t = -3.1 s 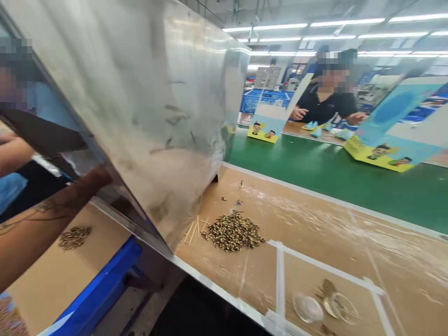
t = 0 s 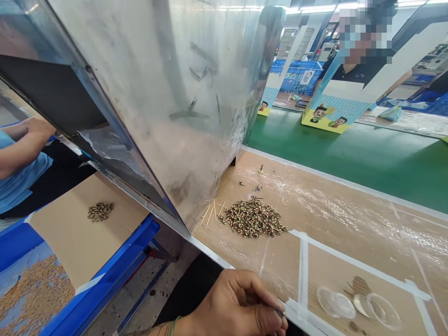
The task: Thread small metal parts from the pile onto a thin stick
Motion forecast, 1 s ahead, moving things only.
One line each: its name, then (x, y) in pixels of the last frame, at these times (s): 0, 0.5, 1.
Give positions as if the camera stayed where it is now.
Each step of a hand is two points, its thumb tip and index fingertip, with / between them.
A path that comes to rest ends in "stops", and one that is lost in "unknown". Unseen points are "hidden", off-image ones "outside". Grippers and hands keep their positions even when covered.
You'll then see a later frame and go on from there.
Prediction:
thin grey metal stick: (281, 315) (266, 303) (237, 274)
left hand: (285, 325)/(276, 313) (271, 309)/(258, 296) (244, 273)/(231, 272)

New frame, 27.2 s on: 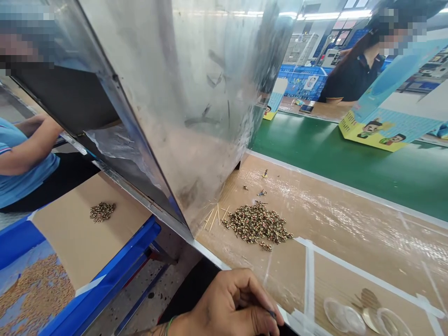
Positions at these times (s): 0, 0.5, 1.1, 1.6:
thin grey metal stick: (273, 316) (265, 307) (239, 284) (235, 287)
left hand: (285, 327)/(266, 312) (277, 320)/(261, 305) (247, 281)/(243, 277) (242, 285)/(236, 278)

